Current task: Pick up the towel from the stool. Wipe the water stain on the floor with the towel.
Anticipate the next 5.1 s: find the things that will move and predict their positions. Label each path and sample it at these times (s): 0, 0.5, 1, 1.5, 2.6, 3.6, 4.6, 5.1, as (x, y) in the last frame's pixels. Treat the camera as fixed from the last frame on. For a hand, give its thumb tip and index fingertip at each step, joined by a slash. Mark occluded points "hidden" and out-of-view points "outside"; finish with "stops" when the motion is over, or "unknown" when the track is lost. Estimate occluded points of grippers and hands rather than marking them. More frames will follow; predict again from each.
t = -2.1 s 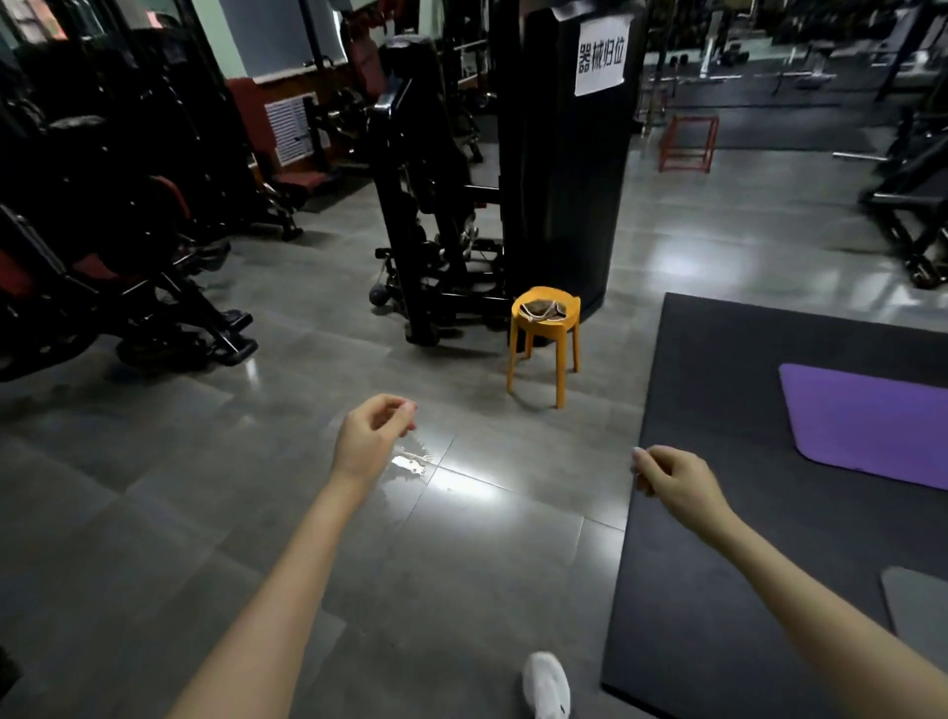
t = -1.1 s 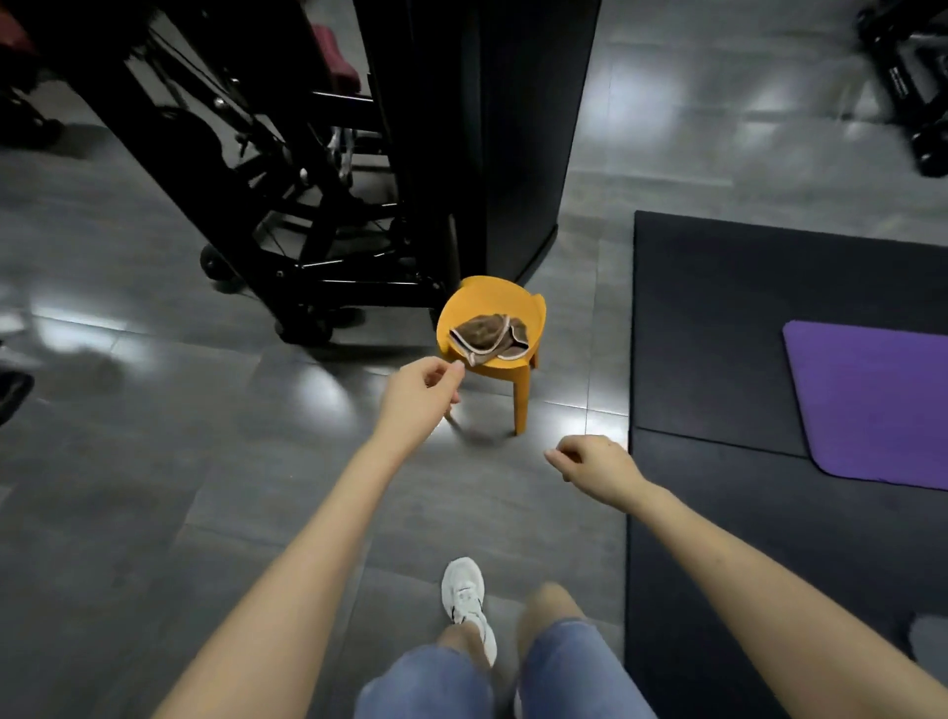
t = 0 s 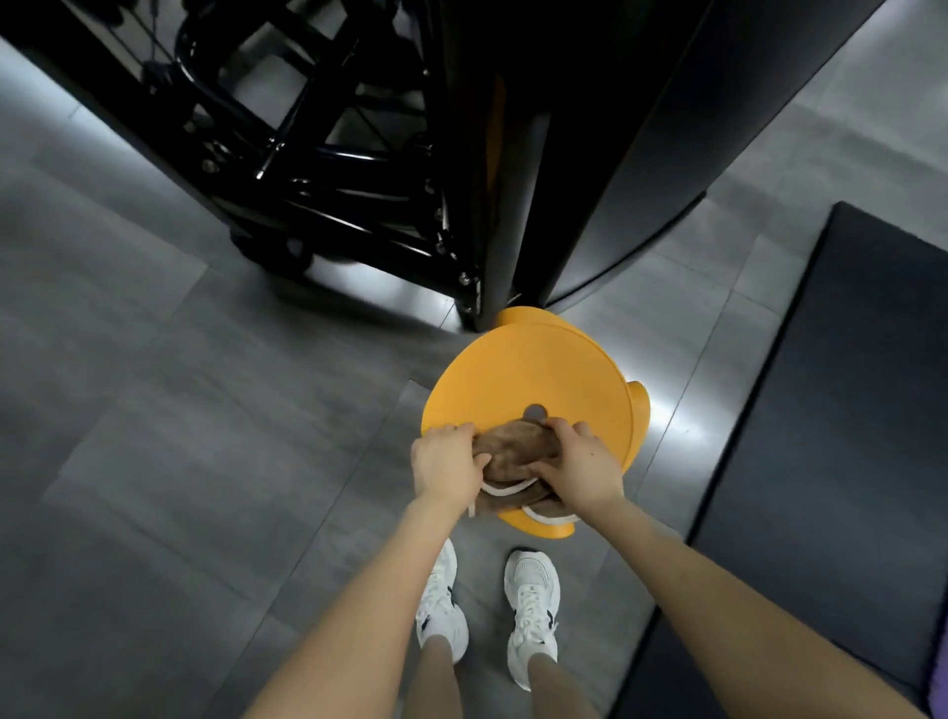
brown towel with white trim: (514, 461) (326, 672) outside hidden hidden outside outside outside
left hand: (487, 447)/(472, 430) (297, 683)/(281, 666) outside unknown
right hand: (529, 459)/(543, 420) (375, 632)/(367, 581) outside outside outside outside outside outside

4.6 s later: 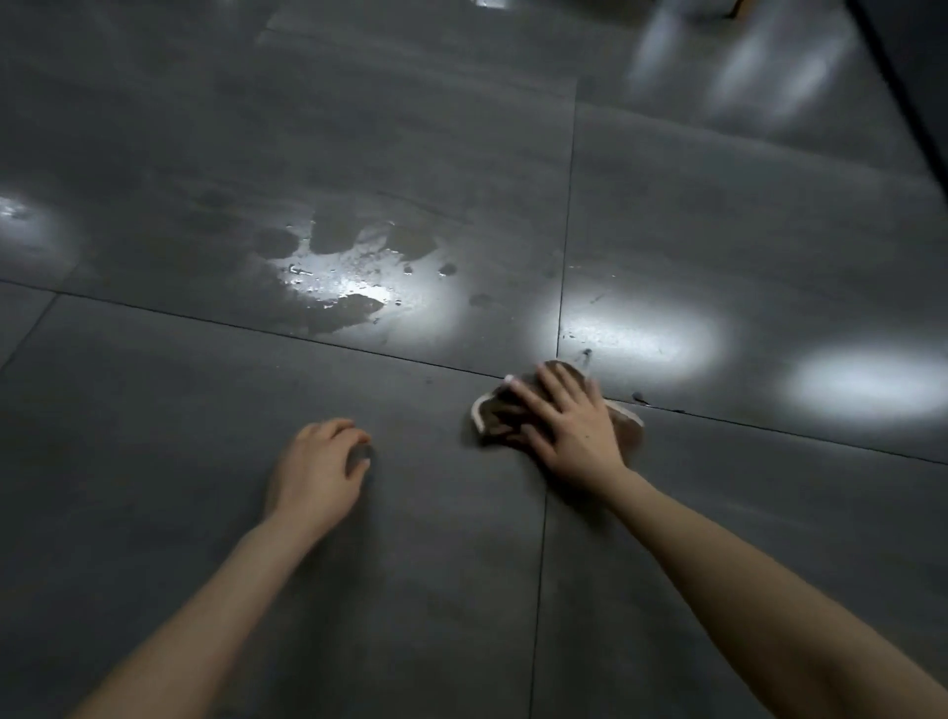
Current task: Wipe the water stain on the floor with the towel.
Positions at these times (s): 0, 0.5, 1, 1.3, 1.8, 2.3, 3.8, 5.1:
brown towel with white trim: (551, 417) (487, 379) (440, 346) (572, 292) (377, 389) (151, 464) (128, 443) (578, 242)
left hand: (362, 458)/(363, 437) (388, 466)/(393, 418) (394, 453)/(399, 401) (326, 436)/(325, 421) (116, 389)/(106, 382) outside outside (412, 296)/(397, 274)
right hand: (523, 424)/(513, 378) (446, 408)/(431, 390) (401, 359)/(392, 338) (538, 277)/(541, 261) (356, 430)/(328, 412) (109, 521)/(79, 500) (106, 499)/(68, 479) (535, 248)/(533, 231)

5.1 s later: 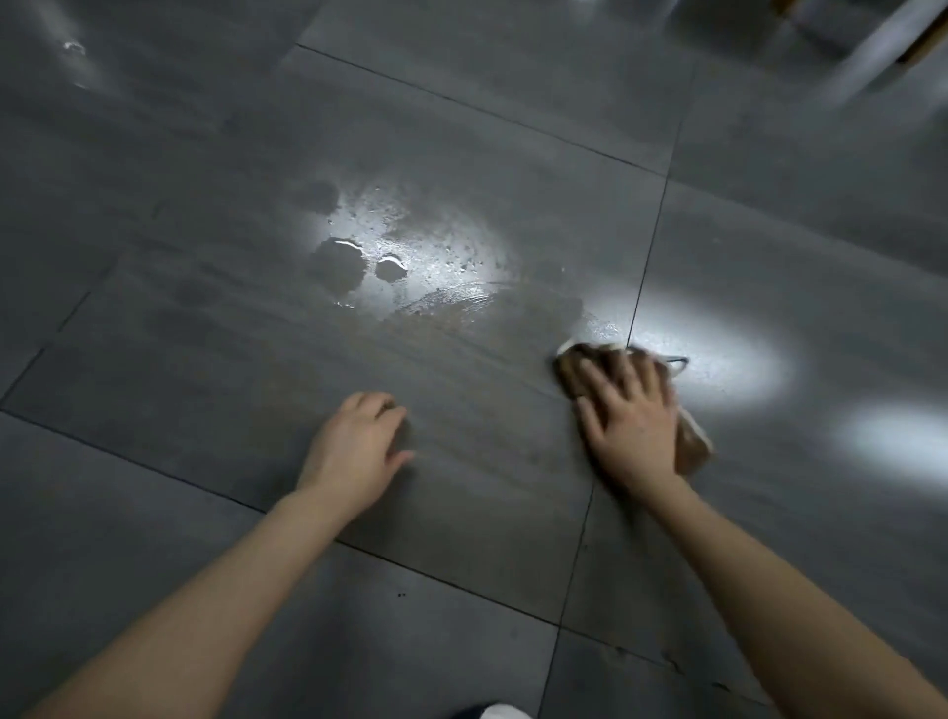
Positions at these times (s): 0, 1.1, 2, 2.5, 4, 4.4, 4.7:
brown towel with white trim: (631, 403) (622, 204) (609, 504) (575, 337) (135, 488) (206, 259) (53, 489)
left hand: (404, 462)/(392, 423) (495, 386)/(514, 304) (485, 358)/(486, 337) (450, 367)/(443, 359) outside outside outside
right hand: (574, 402)/(576, 368) (593, 192)/(592, 170) (566, 524)/(561, 475) (533, 327)/(539, 299) (71, 558)/(34, 522) (100, 271)/(147, 226) outside

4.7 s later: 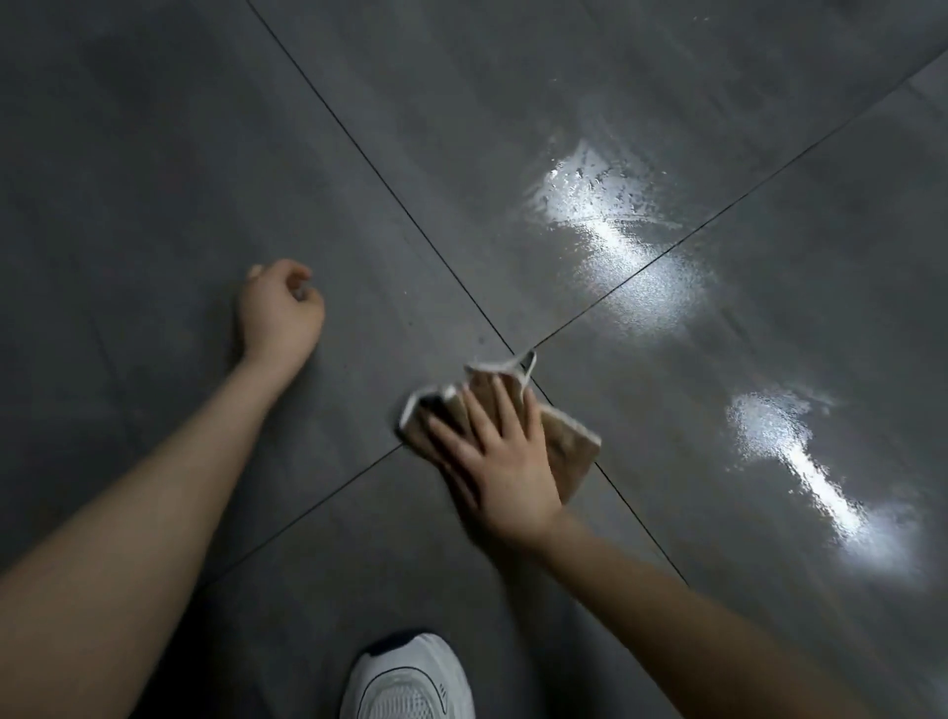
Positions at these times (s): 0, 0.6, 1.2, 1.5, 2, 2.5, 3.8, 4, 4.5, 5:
brown towel with white trim: (496, 433) (521, 344) (531, 318) (328, 306) (386, 175) (472, 274) (537, 131) (453, 285) (774, 320) (686, 328)
left hand: (299, 291)/(303, 274) (268, 287)/(274, 267) (217, 298)/(224, 276) (164, 300)/(174, 273) (120, 256)/(113, 207) (215, 165)/(219, 147) (232, 199)/(189, 190) (240, 197)/(203, 195) (532, 141)/(523, 112) (629, 111)/(617, 88)
right hand: (453, 465)/(435, 416) (594, 289)/(615, 261) (497, 325)/(513, 276) (304, 327)/(300, 265) (357, 174)/(379, 127) (433, 280)/(458, 232) (504, 116)/(526, 85) (424, 302)/(416, 245) (762, 294)/(793, 267) (669, 332)/(657, 286)

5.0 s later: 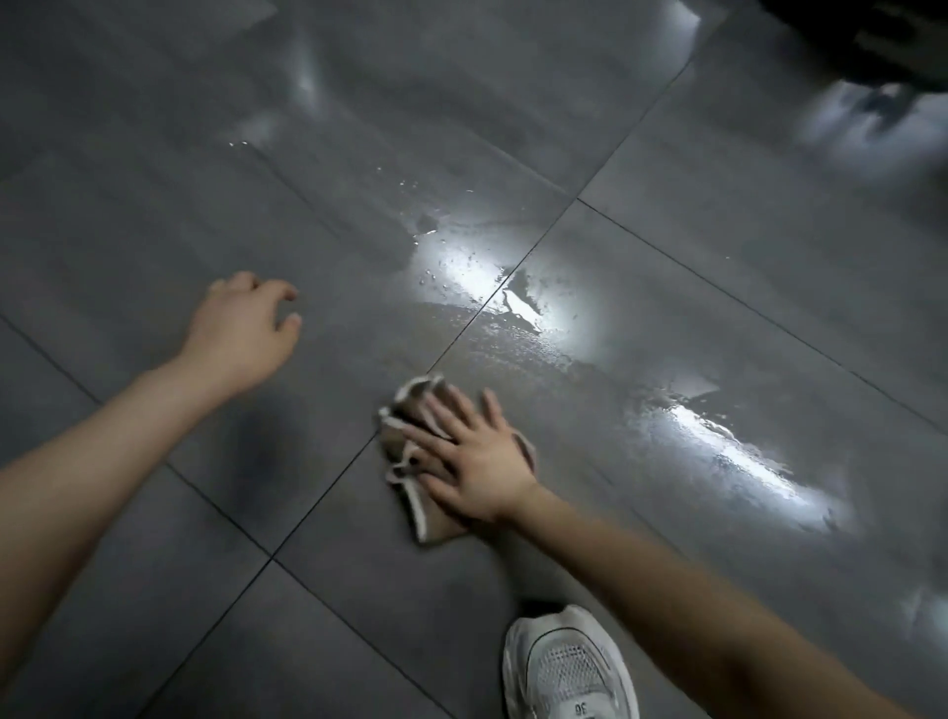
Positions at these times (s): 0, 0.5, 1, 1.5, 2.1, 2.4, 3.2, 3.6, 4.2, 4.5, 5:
brown towel with white trim: (449, 460) (557, 328) (801, 405) (565, 392) (456, 363) (437, 231) (384, 307) (342, 302) (199, 317) (209, 198) (25, 303)
left hand: (293, 313)/(287, 288) (452, 297)/(446, 278) (525, 313)/(525, 308) (455, 267)/(453, 261) (254, 196)/(255, 192) (177, 244)/(181, 233) (94, 195)/(100, 183) (114, 216)/(121, 207) (68, 214)/(78, 204) (32, 222)/(45, 214) outside
right hand: (428, 474)/(413, 427) (533, 320)/(564, 281) (788, 371)/(827, 375) (555, 397)/(543, 362) (433, 370)/(425, 332) (390, 218)/(415, 190) (441, 198)/(460, 192) (293, 334)/(296, 290) (147, 356)/(136, 311) (162, 214)/(174, 182) outside

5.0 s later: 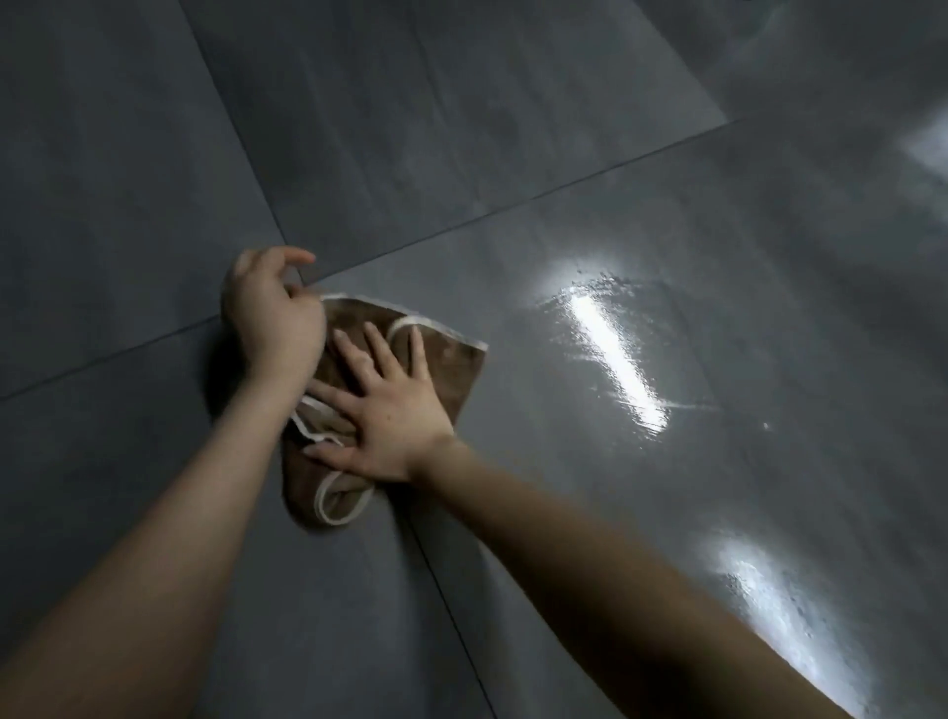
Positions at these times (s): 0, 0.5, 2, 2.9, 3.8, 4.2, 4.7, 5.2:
brown towel with white trim: (376, 400) (743, 375) (806, 271) outside outside outside outside outside
left hand: (285, 300)/(307, 262) (431, 281)/(445, 259) (654, 361)/(651, 258) (809, 430)/(791, 310) (824, 383)/(787, 265) (820, 379)/(781, 293) outside outside
right hand: (320, 444)/(316, 379) (697, 346)/(730, 326) (763, 261)/(776, 237) outside (945, 280)/outside outside outside outside

